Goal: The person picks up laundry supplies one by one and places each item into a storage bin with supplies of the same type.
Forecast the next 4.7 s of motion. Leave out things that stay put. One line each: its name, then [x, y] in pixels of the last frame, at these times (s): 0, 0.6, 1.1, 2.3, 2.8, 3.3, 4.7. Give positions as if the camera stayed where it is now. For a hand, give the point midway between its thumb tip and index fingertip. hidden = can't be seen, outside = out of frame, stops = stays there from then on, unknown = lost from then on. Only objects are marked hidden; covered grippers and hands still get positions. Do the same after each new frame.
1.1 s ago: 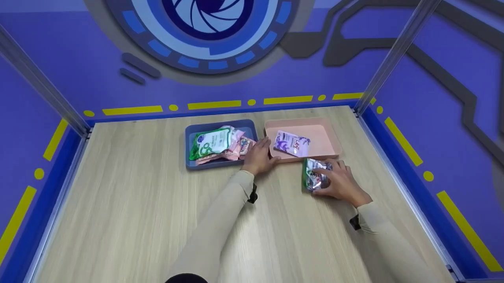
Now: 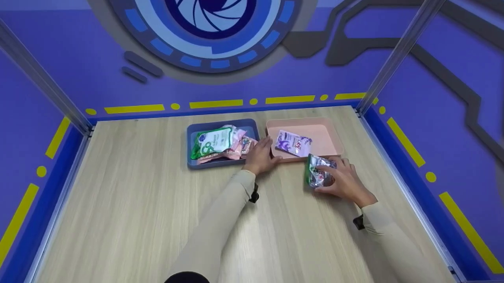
green and silver laundry pouch: [319, 171] [319, 168] [319, 167] [317, 156] [318, 152] [316, 148] [311, 136]
right hand: [318, 181] [318, 178] [318, 176] [316, 166] [317, 162] [316, 157] [310, 146]

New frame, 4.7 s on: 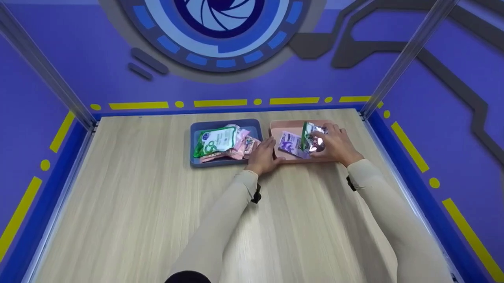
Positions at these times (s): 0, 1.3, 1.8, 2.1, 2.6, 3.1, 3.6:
green and silver laundry pouch: [314, 138] [309, 133] [306, 131] [304, 131] [303, 132] stops
right hand: [313, 148] [308, 140] [305, 139] [303, 139] stops

